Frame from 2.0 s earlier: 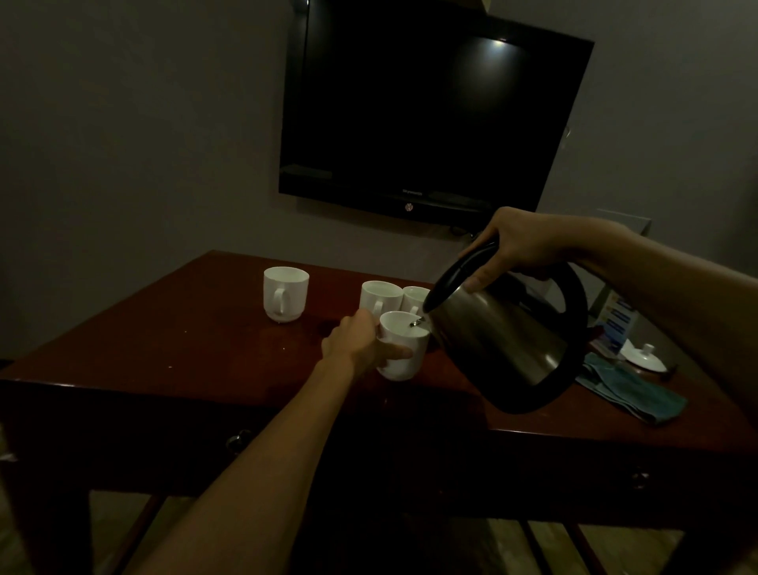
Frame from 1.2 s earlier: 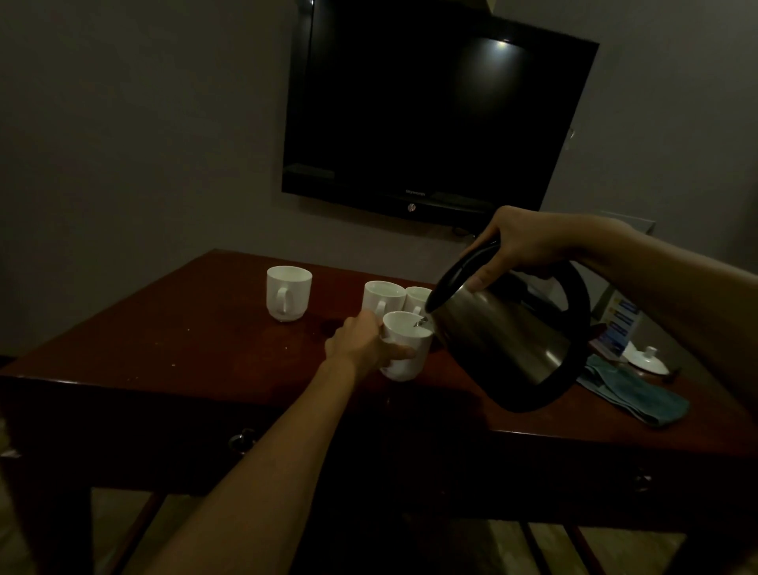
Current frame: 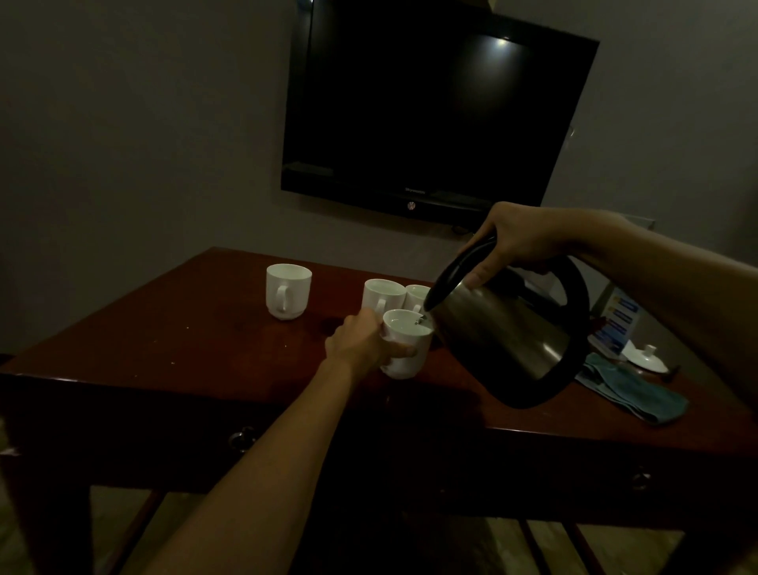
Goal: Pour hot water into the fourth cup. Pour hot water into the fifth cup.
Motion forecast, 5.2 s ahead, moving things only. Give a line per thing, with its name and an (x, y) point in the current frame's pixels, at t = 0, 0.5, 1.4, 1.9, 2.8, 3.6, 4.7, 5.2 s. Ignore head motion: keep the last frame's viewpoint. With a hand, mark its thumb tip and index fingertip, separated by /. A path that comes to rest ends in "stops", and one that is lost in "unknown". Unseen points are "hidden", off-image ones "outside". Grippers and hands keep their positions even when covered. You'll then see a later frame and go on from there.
stainless steel kettle with black handle: (505, 324) (503, 323) (503, 326) (502, 339) (491, 347) (493, 349) (490, 348) (480, 345)
white ceramic mug: (405, 344) (406, 344) (405, 344) (404, 343) (395, 344) (365, 336) (342, 309) (342, 303)
left hand: (414, 353)/(383, 335) (413, 352)/(381, 331) (413, 351)/(382, 333) (413, 349)/(381, 329) (407, 349)/(368, 337) (380, 339)/(344, 336) (358, 307)/(326, 306) (358, 300)/(324, 297)
right hand: (469, 279)/(462, 263) (467, 279)/(460, 263) (471, 279)/(464, 264) (502, 291)/(486, 269) (524, 326)/(530, 288) (525, 324)/(533, 286) (521, 325)/(528, 287) (513, 322)/(517, 281)

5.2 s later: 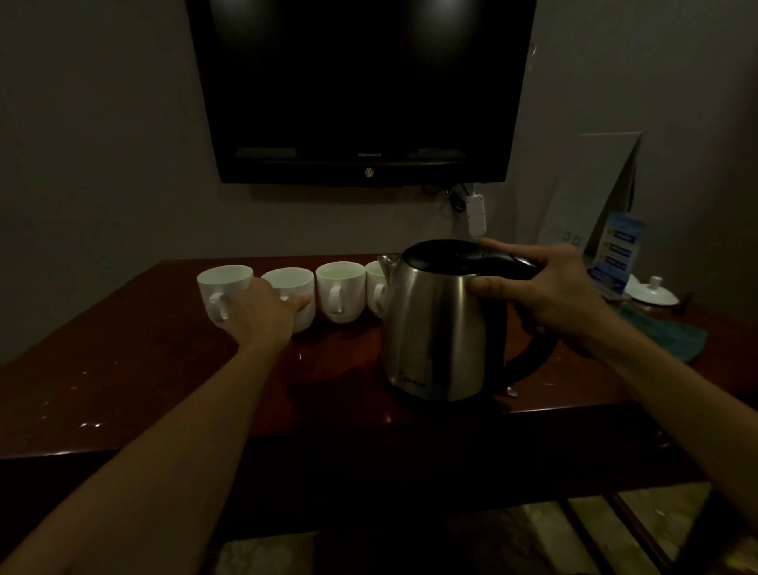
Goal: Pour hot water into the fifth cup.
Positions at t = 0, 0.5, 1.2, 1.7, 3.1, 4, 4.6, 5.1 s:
stainless steel kettle with black handle: (445, 322) (419, 321) (405, 322) (404, 321) (473, 321) (460, 307) (456, 295) (455, 294)
white ceramic mug: (225, 293) (225, 293) (226, 293) (227, 294) (353, 337) stops
left hand: (306, 292)/(268, 296) (308, 288)/(268, 296) (234, 297)/(175, 283) (242, 297)/(181, 284) (354, 347)/(326, 336) (352, 348)/(323, 330) (353, 348)/(325, 337) (354, 352)/(327, 341)
right hand: (478, 287)/(479, 235) (448, 285)/(449, 234) (435, 285)/(433, 234) (437, 286)/(437, 236) (476, 254)/(461, 226) (428, 251)/(413, 237) (406, 247)/(397, 229) (411, 241)/(399, 225)

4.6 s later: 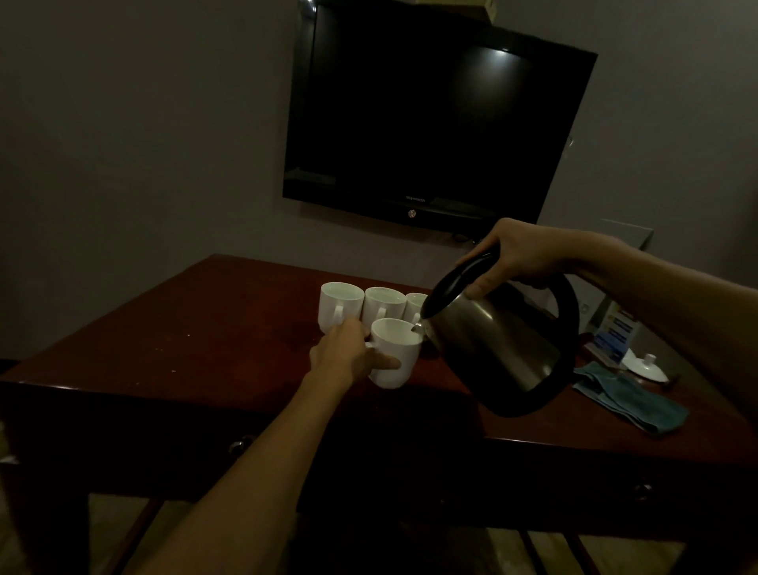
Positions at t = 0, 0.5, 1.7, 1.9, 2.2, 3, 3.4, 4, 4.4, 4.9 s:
right hand: (467, 292)/(457, 276) (471, 288)/(459, 273) (462, 288)/(451, 271) (460, 288)/(451, 270) (462, 288)/(450, 268) (462, 295)/(444, 272) (459, 294)/(440, 272) (459, 292)/(439, 267) stops

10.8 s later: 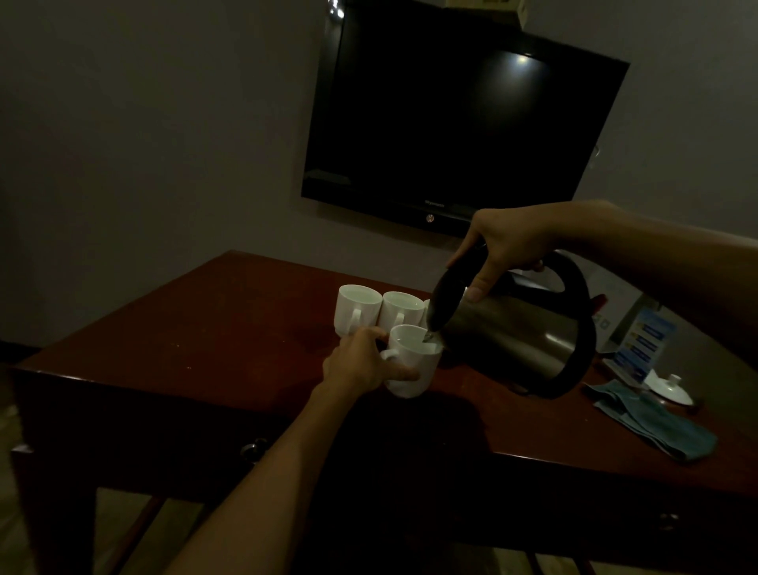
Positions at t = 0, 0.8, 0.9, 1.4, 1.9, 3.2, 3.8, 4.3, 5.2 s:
stainless steel kettle with black handle: (513, 322) (510, 318) (510, 318) (520, 312) (522, 300) (509, 325) (498, 351) (498, 360) (507, 364)
white ceramic mug: (412, 360) (411, 360) (412, 360) (412, 359) (412, 359) (411, 359) (412, 358) (415, 358) (356, 349)
left hand: (415, 375)/(396, 345) (414, 377)/(393, 354) (415, 378)/(393, 354) (416, 378)/(393, 357) (415, 377)/(393, 356) (415, 377)/(395, 355) (419, 371)/(390, 355) (423, 370)/(390, 351) (365, 357)/(324, 347)
right hand: (470, 294)/(453, 268) (462, 293)/(445, 271) (464, 292)/(449, 271) (473, 287)/(452, 263) (474, 278)/(448, 253) (503, 276)/(478, 247) (527, 322)/(530, 287) (530, 339)/(539, 304) (543, 341)/(543, 304)

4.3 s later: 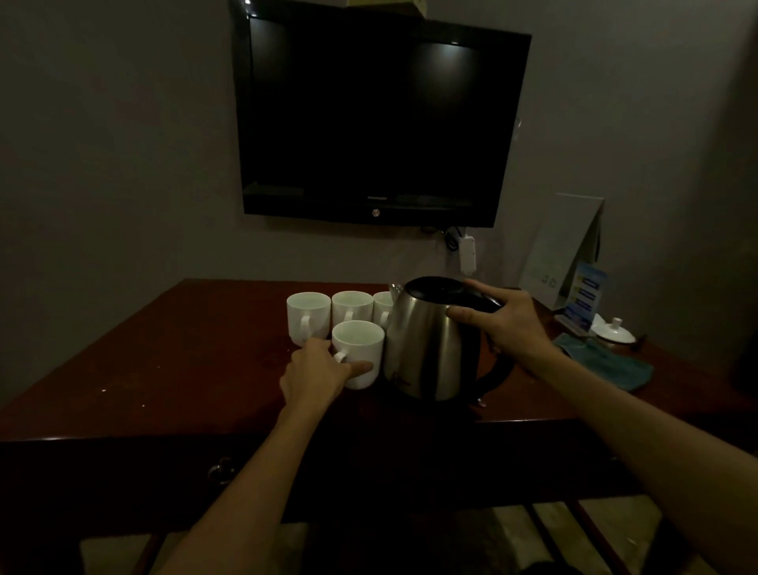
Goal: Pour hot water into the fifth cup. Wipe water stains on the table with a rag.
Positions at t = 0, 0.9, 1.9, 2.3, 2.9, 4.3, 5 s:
stainless steel kettle with black handle: (434, 340) (439, 342) (437, 342) (435, 341) (435, 341) (440, 342) (486, 342)
white ceramic mug: (358, 353) (297, 357) (262, 332) (263, 325) (266, 320) (273, 321) (273, 321)
left hand: (371, 363)/(340, 350) (313, 362)/(273, 360) (279, 337)/(239, 337) (279, 329)/(239, 327) (281, 326)/(246, 323) (407, 335)/(397, 286) (466, 333)/(459, 296)
right hand: (454, 316)/(464, 281) (460, 316)/(467, 280) (457, 312)/(466, 277) (456, 311)/(465, 276) (455, 313)/(464, 278) (454, 315)/(470, 279) (503, 322)/(508, 292)

